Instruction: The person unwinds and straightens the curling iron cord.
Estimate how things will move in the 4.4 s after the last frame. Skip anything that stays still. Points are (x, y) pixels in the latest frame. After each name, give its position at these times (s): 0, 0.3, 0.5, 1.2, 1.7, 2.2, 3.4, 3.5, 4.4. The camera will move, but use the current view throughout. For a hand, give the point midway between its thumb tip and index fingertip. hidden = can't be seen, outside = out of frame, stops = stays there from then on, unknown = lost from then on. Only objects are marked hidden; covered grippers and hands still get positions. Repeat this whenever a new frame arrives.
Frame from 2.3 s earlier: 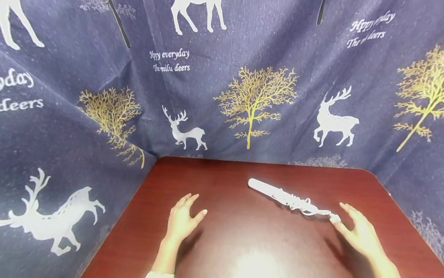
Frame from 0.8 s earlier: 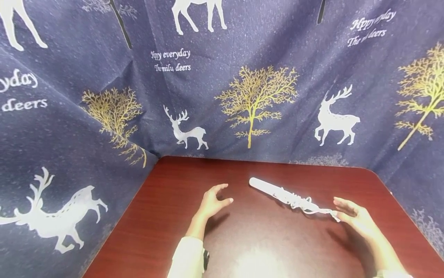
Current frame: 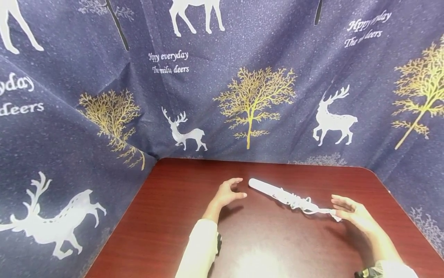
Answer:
white curling iron with cord: (283, 196) (283, 196) (283, 196) (283, 197) (284, 198) (285, 199) (281, 194) (280, 198) (256, 210)
left hand: (244, 188) (251, 186) (253, 186) (259, 186) (260, 193) (261, 197) (256, 192) (254, 194) (229, 207)
right hand: (334, 206) (334, 207) (335, 209) (341, 217) (343, 216) (343, 215) (346, 202) (344, 207) (319, 217)

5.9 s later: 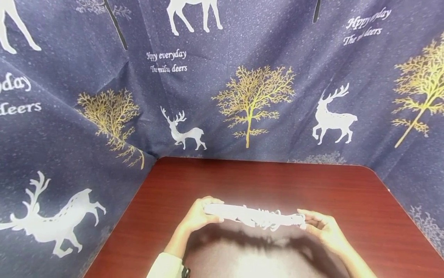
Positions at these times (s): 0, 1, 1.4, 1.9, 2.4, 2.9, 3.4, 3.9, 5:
white curling iron with cord: (250, 216) (250, 213) (251, 213) (250, 212) (247, 208) (247, 204) (245, 204) (244, 200) (240, 206)
left hand: (222, 213) (223, 211) (223, 211) (223, 210) (220, 209) (220, 205) (217, 203) (216, 200) (212, 204)
right hand: (301, 220) (304, 215) (306, 215) (308, 216) (309, 218) (305, 227) (302, 223) (282, 223) (307, 204)

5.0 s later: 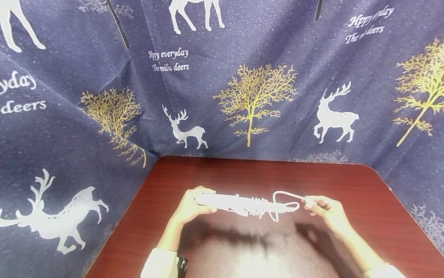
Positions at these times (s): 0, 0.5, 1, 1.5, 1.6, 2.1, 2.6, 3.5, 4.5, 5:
right hand: (308, 202) (319, 204) (318, 229) (308, 224) (307, 220) (306, 210) (308, 204) (311, 201) (298, 208) (298, 203)

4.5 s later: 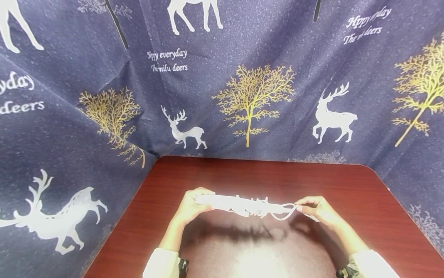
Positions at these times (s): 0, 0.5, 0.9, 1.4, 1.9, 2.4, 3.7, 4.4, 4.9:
white curling iron with cord: (240, 205) (241, 206) (240, 204) (241, 206) (240, 202) (238, 199) (238, 205) (234, 201) (234, 197)
right hand: (297, 208) (297, 203) (296, 190) (301, 178) (312, 195) (311, 214) (307, 187) (329, 195) (334, 201)

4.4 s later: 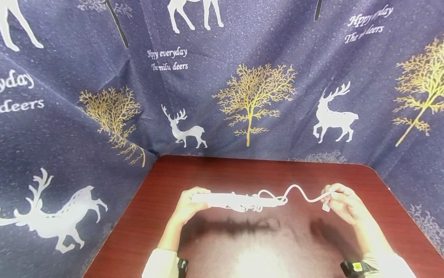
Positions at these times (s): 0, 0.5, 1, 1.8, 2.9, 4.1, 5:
white curling iron with cord: (234, 201) (234, 196) (227, 191) (230, 193) (230, 194) (231, 195) (234, 199)
left hand: (208, 200) (207, 197) (201, 194) (203, 194) (203, 195) (203, 195) (205, 198)
right hand: (329, 195) (334, 201) (335, 211) (322, 214) (300, 205) (287, 217) (294, 197)

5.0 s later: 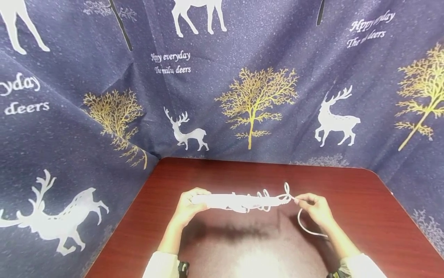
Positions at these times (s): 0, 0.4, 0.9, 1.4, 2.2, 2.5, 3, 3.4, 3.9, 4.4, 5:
right hand: (296, 200) (297, 190) (304, 181) (309, 192) (311, 208) (311, 205) (307, 196) (305, 199) (310, 201) (316, 197) (303, 203)

